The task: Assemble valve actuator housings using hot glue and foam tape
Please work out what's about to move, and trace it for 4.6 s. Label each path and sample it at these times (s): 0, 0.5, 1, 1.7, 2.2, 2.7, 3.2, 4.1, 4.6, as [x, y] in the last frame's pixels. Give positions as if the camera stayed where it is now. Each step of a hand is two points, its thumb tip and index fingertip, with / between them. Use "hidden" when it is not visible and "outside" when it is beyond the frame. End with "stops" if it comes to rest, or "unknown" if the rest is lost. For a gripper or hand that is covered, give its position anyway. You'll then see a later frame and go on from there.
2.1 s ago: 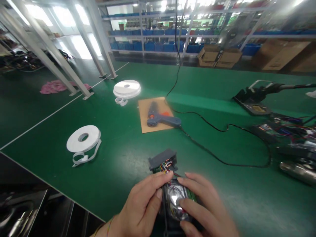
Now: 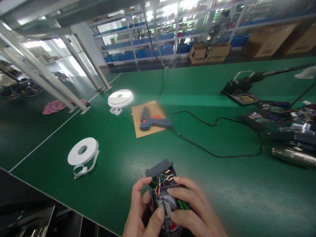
dark grey valve actuator housing with green battery: [169, 205] [169, 205] [171, 206] [175, 217] [172, 212] [184, 216] [215, 225] [212, 229] outside
right hand: outside/[173, 219] [174, 219]/[170, 220] outside/[173, 219] [193, 225]/[186, 197] [181, 221]/[178, 187] outside/[181, 184] [223, 236]/[209, 193] outside/[209, 197] outside/[215, 200]

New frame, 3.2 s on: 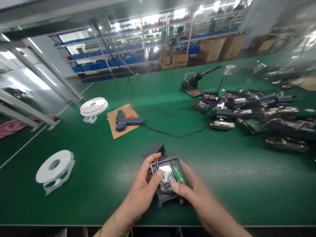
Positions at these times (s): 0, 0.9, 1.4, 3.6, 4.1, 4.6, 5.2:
dark grey valve actuator housing with green battery: [169, 177] [167, 180] [169, 187] [178, 186] [205, 175] [230, 166] [275, 144]
left hand: [160, 167]/[160, 155] [160, 170]/[156, 153] [159, 190]/[151, 161] [168, 182]/[163, 160] unknown
right hand: [170, 179]/[169, 161] [166, 183]/[167, 162] [169, 198]/[174, 165] unknown

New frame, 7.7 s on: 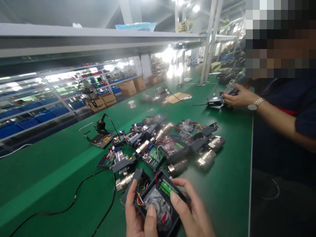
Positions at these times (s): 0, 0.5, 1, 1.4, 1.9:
dark grey valve actuator housing with green battery: [159, 205] [164, 205] [164, 203] [156, 181] [157, 171]
right hand: [174, 189]/[170, 186] [166, 190]/[169, 192] [165, 189]/[168, 189] [166, 192]/[170, 170] [158, 184]/[165, 167]

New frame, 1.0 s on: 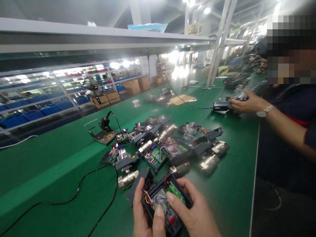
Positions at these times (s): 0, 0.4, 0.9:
dark grey valve actuator housing with green battery: [164, 203] [157, 181] [159, 172]
left hand: [153, 200]/[138, 182] [144, 173]/[135, 166] [145, 161]/[138, 154]
right hand: [167, 190]/[169, 190] [167, 193]/[172, 171] [159, 185]/[167, 168]

